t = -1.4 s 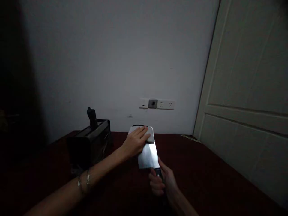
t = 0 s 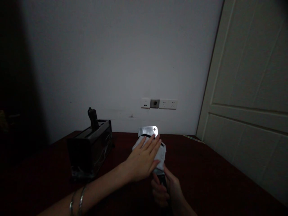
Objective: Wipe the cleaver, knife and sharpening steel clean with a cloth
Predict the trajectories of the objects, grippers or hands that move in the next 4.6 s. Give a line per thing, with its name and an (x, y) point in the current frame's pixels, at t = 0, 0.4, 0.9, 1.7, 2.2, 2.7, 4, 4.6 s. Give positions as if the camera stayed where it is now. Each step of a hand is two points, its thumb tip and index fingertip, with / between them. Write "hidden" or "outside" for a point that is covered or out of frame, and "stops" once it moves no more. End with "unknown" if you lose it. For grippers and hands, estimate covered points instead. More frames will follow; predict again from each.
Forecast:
white cloth with black patch: (151, 153) (148, 148) (144, 151) (142, 143) (152, 153) (152, 157) (145, 135) (141, 135)
left hand: (159, 160)/(162, 141) (156, 155)/(158, 137) (151, 160)/(154, 141) (150, 152)/(153, 137) (158, 163)/(160, 142) (159, 169)/(163, 145) (155, 141)/(152, 127) (151, 139)/(147, 125)

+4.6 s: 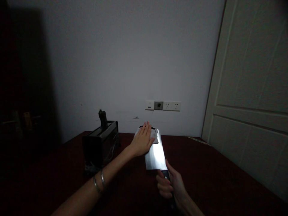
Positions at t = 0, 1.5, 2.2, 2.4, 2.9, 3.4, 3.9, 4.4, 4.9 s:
white cloth with black patch: (146, 135) (157, 151) (153, 134) (154, 136) (152, 140) (147, 134) (160, 154) (154, 139) (152, 135)
left hand: (155, 139)/(152, 126) (164, 164)/(168, 142) (160, 142)/(158, 125) (163, 145)/(161, 128) (159, 148)/(159, 132) (153, 140)/(153, 126) (168, 170)/(172, 148) (161, 151)/(162, 133) (159, 142)/(158, 126)

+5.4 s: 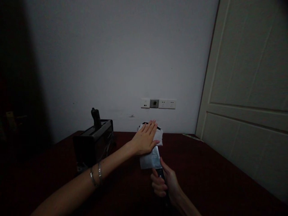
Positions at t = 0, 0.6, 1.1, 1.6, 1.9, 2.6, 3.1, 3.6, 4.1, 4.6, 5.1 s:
steel cleaver with black handle: (150, 159) (150, 160) (152, 156) (150, 159) (151, 157) (154, 155) (155, 154) (155, 154) (151, 156) (150, 157) (155, 152)
white cloth with black patch: (151, 134) (149, 131) (152, 154) (151, 137) (149, 131) (144, 141) (147, 153) (147, 140) (146, 128) (124, 133) (138, 155)
left hand: (159, 142)/(158, 126) (155, 136)/(154, 122) (156, 169)/(163, 150) (159, 146)/(162, 130) (155, 135)/(154, 121) (150, 148)/(152, 132) (153, 165)/(157, 144) unknown
right hand: (159, 158)/(158, 175) (159, 158)/(157, 176) (162, 159)/(159, 174) (159, 159)/(157, 176) (161, 157)/(159, 174) (162, 156)/(161, 171) (164, 154)/(162, 170) (163, 155)/(161, 170) (159, 156)/(157, 172) (158, 156)/(156, 172) (163, 152)/(159, 166)

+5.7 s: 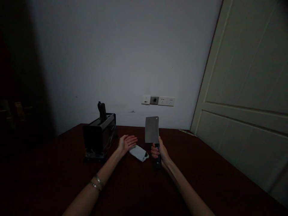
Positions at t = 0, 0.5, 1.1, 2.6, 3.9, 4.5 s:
steel cleaver with black handle: (153, 136) (151, 136) (149, 136) (140, 135) (140, 137) (143, 139)
white cloth with black patch: (139, 153) (139, 153) (139, 153) hidden (141, 118) (139, 116)
left hand: (129, 136)/(134, 136) (125, 134)/(132, 136) (141, 145)/(145, 149) (133, 137)/(135, 151) (133, 140)/(134, 157) (136, 141)/(137, 160)

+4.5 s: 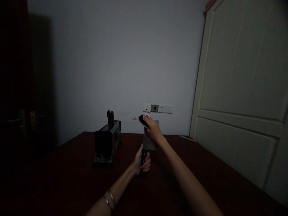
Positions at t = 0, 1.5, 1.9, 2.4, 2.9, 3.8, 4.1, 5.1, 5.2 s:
steel cleaver with black handle: (149, 142) (147, 141) (146, 140) (147, 140) (143, 139) (145, 139) stops
white cloth with black patch: (145, 122) (143, 125) (146, 123) (143, 127) (140, 127) (141, 120) (141, 119) (149, 121) (146, 126)
right hand: (149, 129)/(142, 120) (140, 133)/(139, 123) (141, 130)/(141, 122) (141, 133)/(139, 125) (139, 132)/(137, 125) (138, 124)/(138, 118) (139, 125)/(137, 117) (147, 128)/(145, 121) (146, 135)/(143, 127)

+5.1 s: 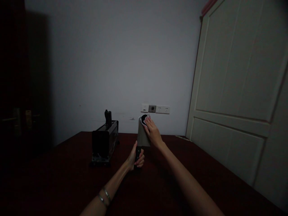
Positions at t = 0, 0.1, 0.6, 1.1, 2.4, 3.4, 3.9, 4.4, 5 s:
white cloth with black patch: (146, 121) (143, 126) (146, 124) (144, 123) (144, 133) (148, 119) (145, 139) (143, 135) (141, 137)
right hand: (144, 128)/(142, 121) (142, 134)/(139, 127) (146, 131)/(142, 125) (144, 130)/(141, 125) (146, 140)/(141, 133) (149, 126)/(145, 120) (148, 148)/(143, 139) (145, 143)/(140, 136) (147, 144)/(139, 138)

